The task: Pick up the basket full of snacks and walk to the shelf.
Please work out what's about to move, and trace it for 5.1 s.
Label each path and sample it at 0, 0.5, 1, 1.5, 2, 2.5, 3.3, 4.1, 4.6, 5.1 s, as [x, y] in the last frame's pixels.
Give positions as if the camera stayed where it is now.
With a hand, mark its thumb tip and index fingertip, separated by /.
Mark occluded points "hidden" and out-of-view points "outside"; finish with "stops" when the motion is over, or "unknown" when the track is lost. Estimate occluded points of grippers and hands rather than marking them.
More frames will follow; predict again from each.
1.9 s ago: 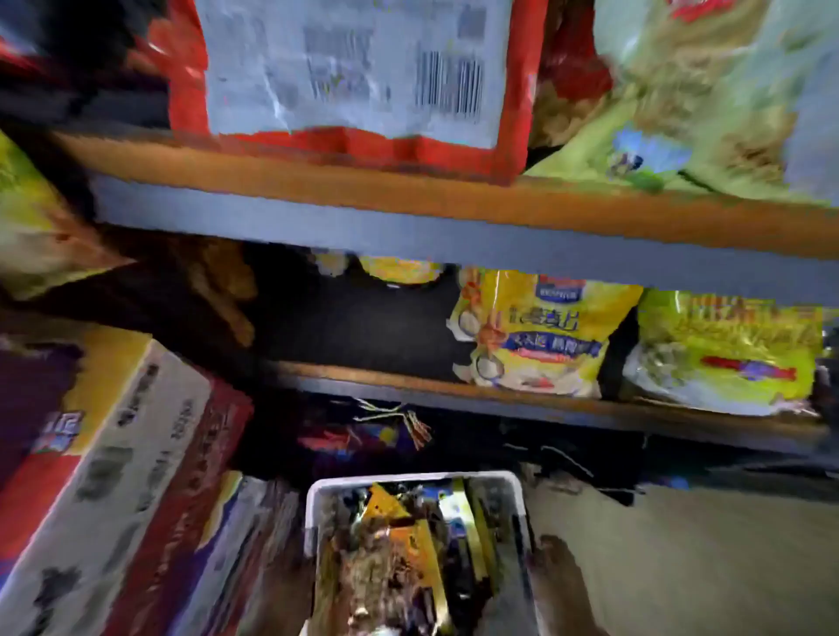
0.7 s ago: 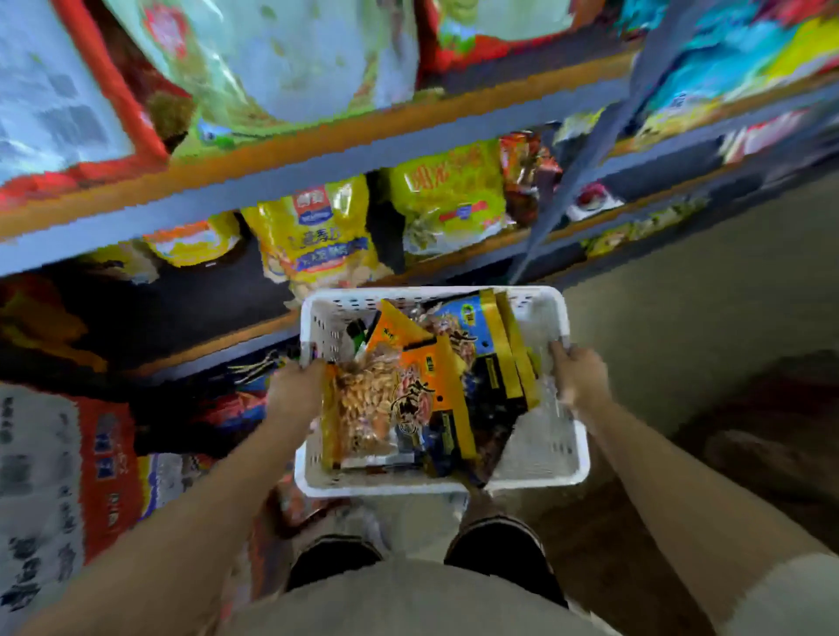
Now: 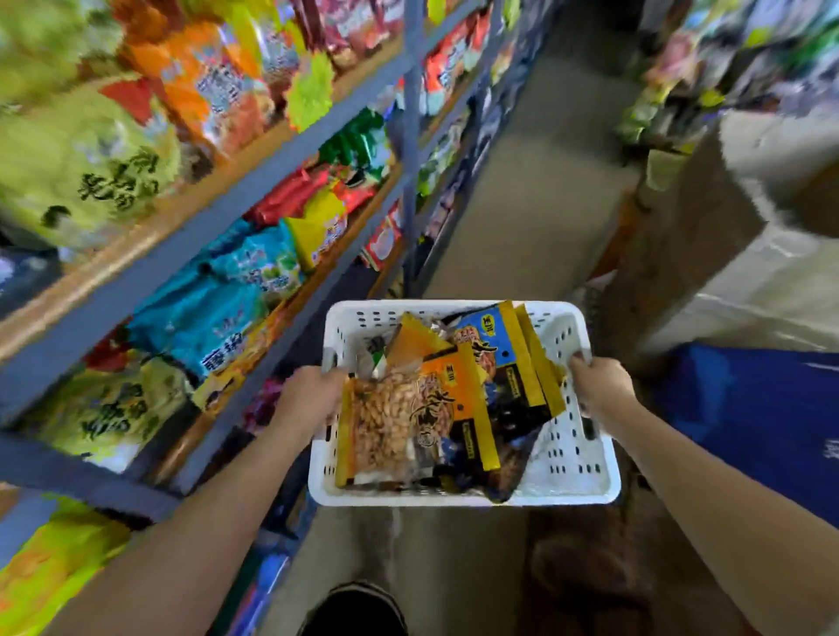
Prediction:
white plastic basket: [461, 404] [529, 235] [564, 149] [582, 97] [649, 64] [709, 66] [801, 134] [771, 209] stops
orange peanut packet: [414, 418] [414, 418] [414, 418] [414, 418] [414, 418] [414, 418] [414, 418] [414, 418] [765, 199] [770, 191]
blue peanut packet: [488, 363] [488, 363] [488, 363] [488, 363] [488, 363] [488, 363] [488, 363] [488, 363] [771, 223] [778, 221]
left hand: [342, 368]/[337, 393] [466, 182]/[461, 199] [512, 125]/[510, 126] [551, 68]/[546, 69] [625, 38]/[623, 39] [702, 41]/[697, 42] [799, 114]/[798, 111] [772, 191]/[777, 190] [770, 202]/[777, 205] [769, 190]/[772, 188]
right hand: [572, 354]/[566, 378] [613, 230]/[608, 239] [624, 136]/[625, 137] [630, 93]/[627, 97] [693, 65]/[689, 70] [745, 73]/[740, 70] [837, 141]/[830, 142] [810, 220]/[806, 226] [791, 209]/[789, 213] [804, 208]/[803, 208]

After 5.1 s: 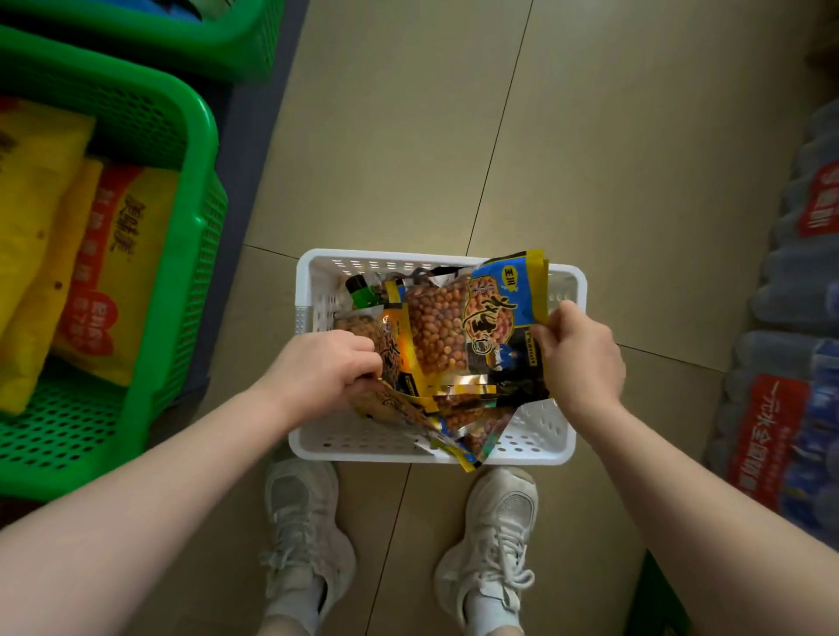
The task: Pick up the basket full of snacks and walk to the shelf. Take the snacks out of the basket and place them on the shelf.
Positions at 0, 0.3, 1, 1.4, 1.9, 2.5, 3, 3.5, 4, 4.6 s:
blue peanut packet: [475, 325] [487, 313] hidden hidden hidden hidden hidden hidden hidden hidden
left hand: [366, 386]/[363, 385] [352, 388]/[344, 396] unknown
right hand: [539, 318]/[551, 333] [554, 291]/[549, 292] unknown

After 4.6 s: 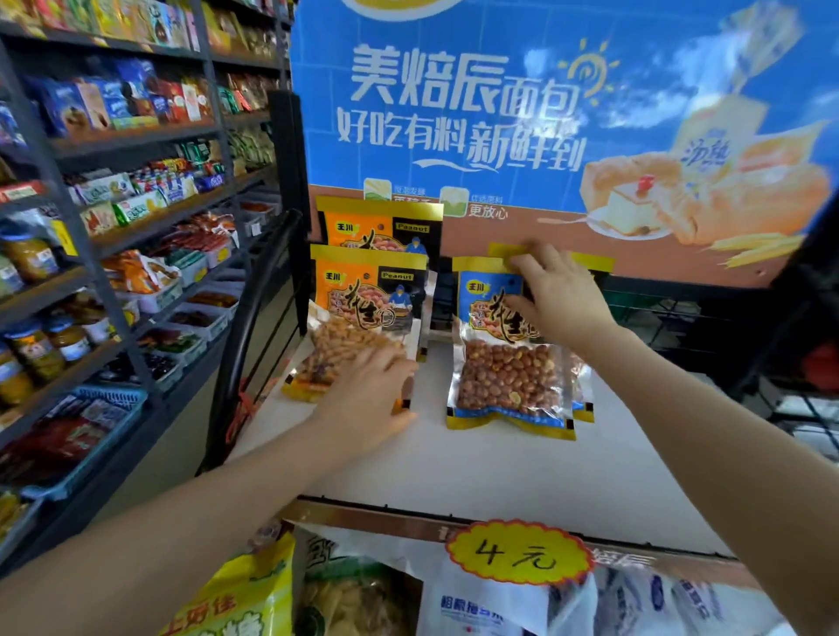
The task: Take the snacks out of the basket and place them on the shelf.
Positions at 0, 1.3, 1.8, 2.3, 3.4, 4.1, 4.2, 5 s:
orange peanut packet: [359, 324] hidden hidden hidden hidden [386, 275] stops
blue peanut packet: [511, 348] [515, 304] stops
blue peanut packet: [570, 282] hidden hidden hidden hidden [537, 265] stops
orange peanut packet: outside outside outside outside outside hidden hidden [361, 344]
blue peanut packet: outside outside outside outside outside outside outside [551, 382]
left hand: [424, 403]/[426, 349] outside outside outside outside outside outside [330, 265]/[333, 219]
right hand: [509, 293]/[514, 260] outside outside outside outside outside outside [538, 298]/[551, 296]

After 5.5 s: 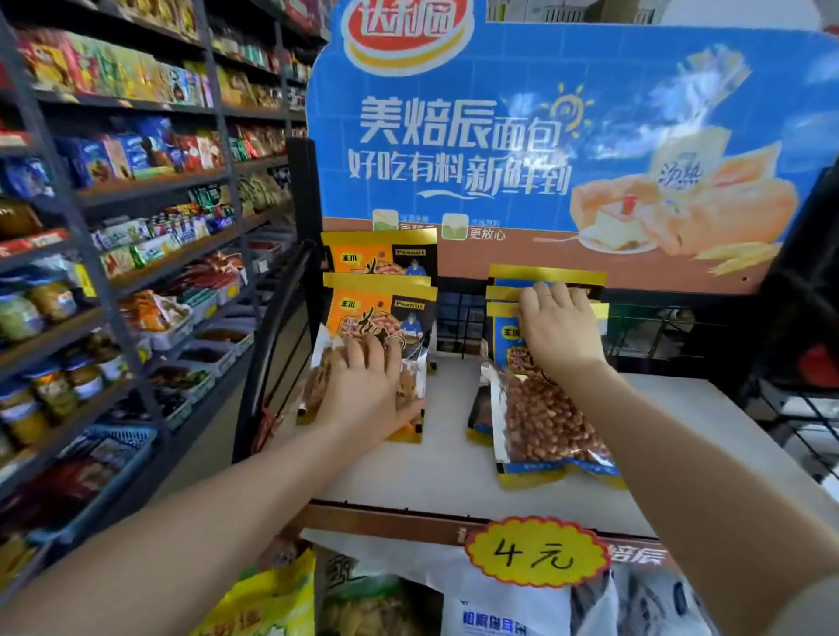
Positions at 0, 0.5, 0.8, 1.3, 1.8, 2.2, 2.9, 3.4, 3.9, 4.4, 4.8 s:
green peanut packet: hidden hidden hidden hidden outside outside outside outside outside [768, 387] [680, 369]
left hand: [420, 394]/[389, 326] [595, 455]/[574, 436] outside outside outside outside outside outside outside [711, 249]/[690, 248] [641, 304]/[641, 289]
right hand: [538, 326]/[544, 318] [695, 412]/[682, 401] outside outside outside outside outside outside outside outside outside

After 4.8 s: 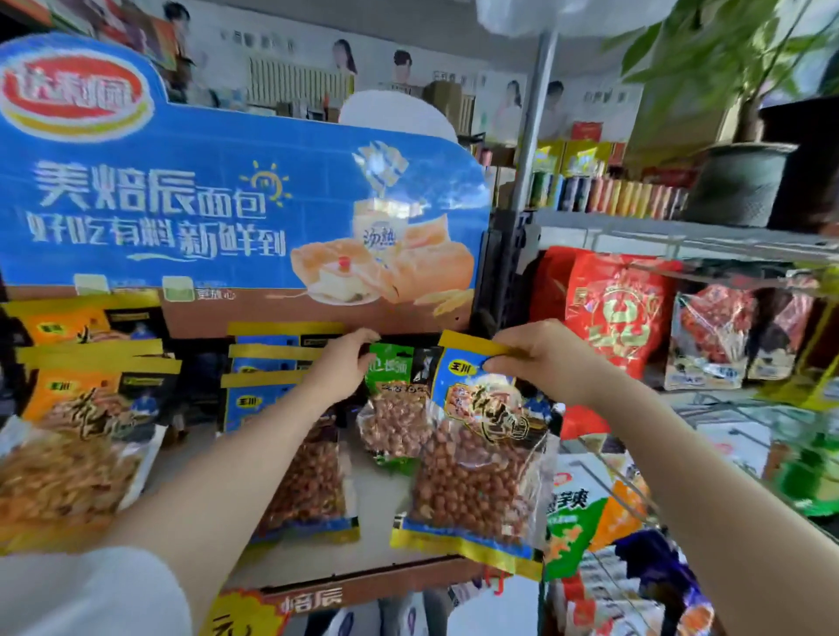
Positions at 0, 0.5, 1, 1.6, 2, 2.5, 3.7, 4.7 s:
blue peanut packet: [481, 452] [317, 440] [332, 487] stops
green peanut packet: [397, 404] [404, 421] stops
left hand: [376, 348]/[381, 333] [122, 492]/[132, 495] outside/[362, 634] outside outside outside outside outside
right hand: [483, 360]/[515, 376] [291, 375]/[306, 383] [405, 528]/[411, 523] outside outside outside outside outside

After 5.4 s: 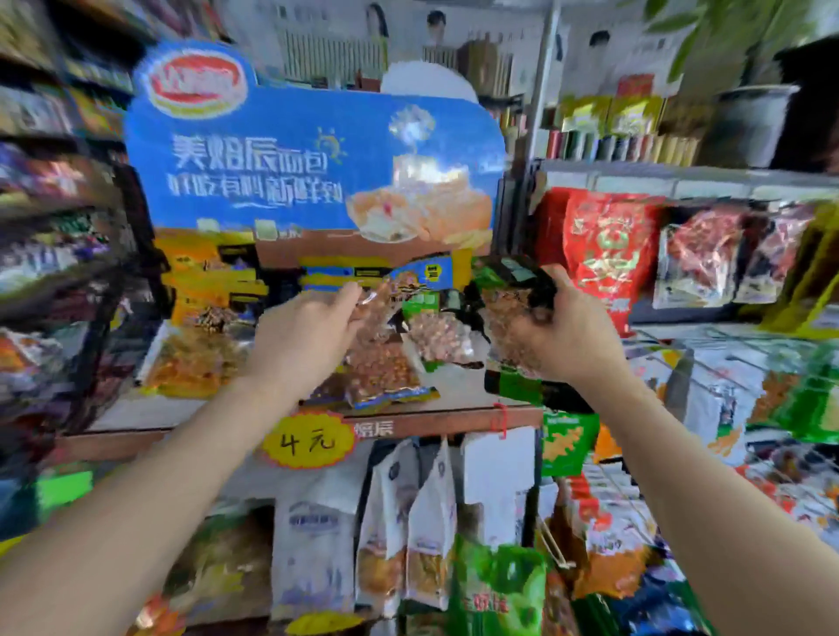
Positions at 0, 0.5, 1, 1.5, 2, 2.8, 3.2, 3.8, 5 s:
blue peanut packet: [393, 291] [326, 350] [319, 335] [331, 350] hidden hidden hidden hidden hidden
green peanut packet: [527, 330] [443, 312] [446, 324] [461, 326] hidden hidden hidden hidden hidden
left hand: [345, 351]/[336, 314] [308, 362]/[281, 341] [343, 354]/[323, 364] [541, 459]/[515, 463] outside outside outside outside outside/[701, 599]
right hand: [511, 312]/[525, 275] [424, 292]/[442, 260] [455, 312]/[484, 314] [588, 441]/[603, 466] outside outside outside outside outside

